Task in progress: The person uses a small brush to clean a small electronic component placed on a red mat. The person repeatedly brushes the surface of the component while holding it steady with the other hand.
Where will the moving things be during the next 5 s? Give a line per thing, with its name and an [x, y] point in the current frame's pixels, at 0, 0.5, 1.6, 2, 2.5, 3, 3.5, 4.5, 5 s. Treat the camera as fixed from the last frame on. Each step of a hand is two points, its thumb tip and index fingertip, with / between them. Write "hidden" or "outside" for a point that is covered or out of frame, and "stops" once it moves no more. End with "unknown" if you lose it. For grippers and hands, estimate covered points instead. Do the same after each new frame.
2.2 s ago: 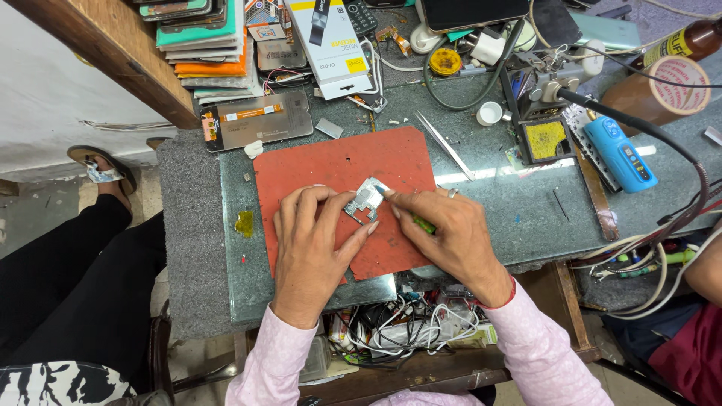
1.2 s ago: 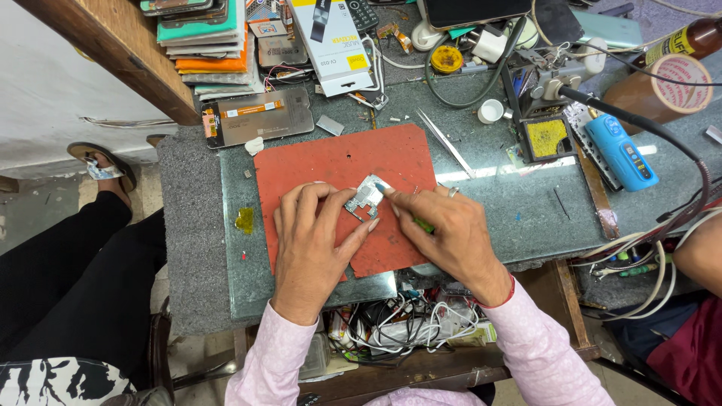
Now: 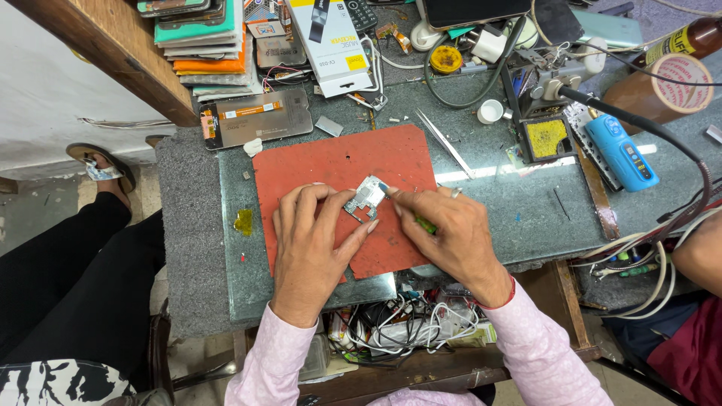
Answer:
small blue and green brush: [407, 209] [409, 211] [406, 215] [408, 206] [407, 210] [420, 201] stops
left hand: [372, 229]/[350, 196] [372, 229]/[350, 197] [372, 229]/[350, 197] [372, 229]/[350, 197] [373, 230]/[351, 197] [376, 214]/[371, 193] [367, 214]/[377, 188] stops
right hand: [400, 215]/[392, 197] [400, 214]/[393, 198] [398, 215]/[390, 197] [400, 211]/[392, 191] [400, 214]/[392, 194] [413, 201]/[410, 179] stops

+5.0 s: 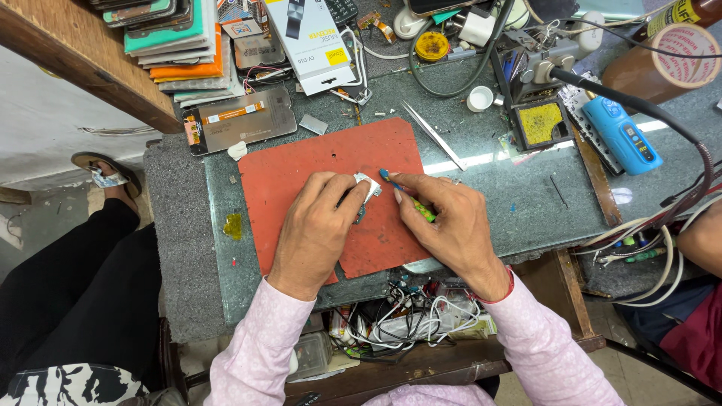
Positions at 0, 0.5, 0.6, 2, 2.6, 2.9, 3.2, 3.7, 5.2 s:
small circuit board with silver shields: [365, 189] [365, 188] [365, 186] [353, 208] [356, 209] [349, 205] [350, 206] [355, 209] [348, 197]
small blue and green brush: [408, 196] [409, 194] [411, 192] [406, 189] [408, 189] [408, 189] [408, 189] [407, 189] [402, 182]
left hand: [356, 207]/[365, 181] [354, 209]/[364, 182] [365, 206]/[363, 185] [358, 207]/[355, 187] [362, 210]/[361, 193] [354, 205]/[349, 183] [357, 207]/[352, 185] [362, 211]/[360, 190] [359, 221]/[335, 175]
right hand: [400, 197]/[396, 175] [402, 194]/[399, 173] [402, 190]/[401, 170] [384, 211]/[381, 205] [386, 215]/[383, 210] [384, 217]/[381, 210] [385, 216]/[382, 211] [382, 217]/[385, 215] [409, 187]/[402, 173]

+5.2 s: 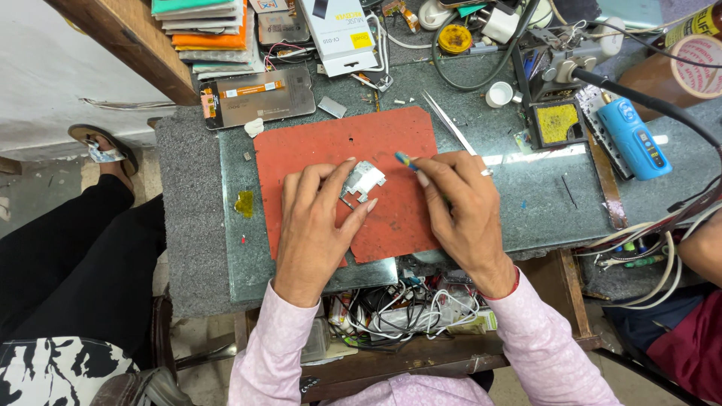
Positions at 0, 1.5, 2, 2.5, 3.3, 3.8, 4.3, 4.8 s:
small blue and green brush: [419, 170] [398, 202] [399, 202] [402, 201] [395, 197] [406, 197] stops
right hand: [425, 177]/[419, 162] [397, 204]/[391, 186] [397, 203]/[393, 186] [397, 203]/[393, 186] [391, 208]/[388, 188] [396, 203]/[393, 186] stops

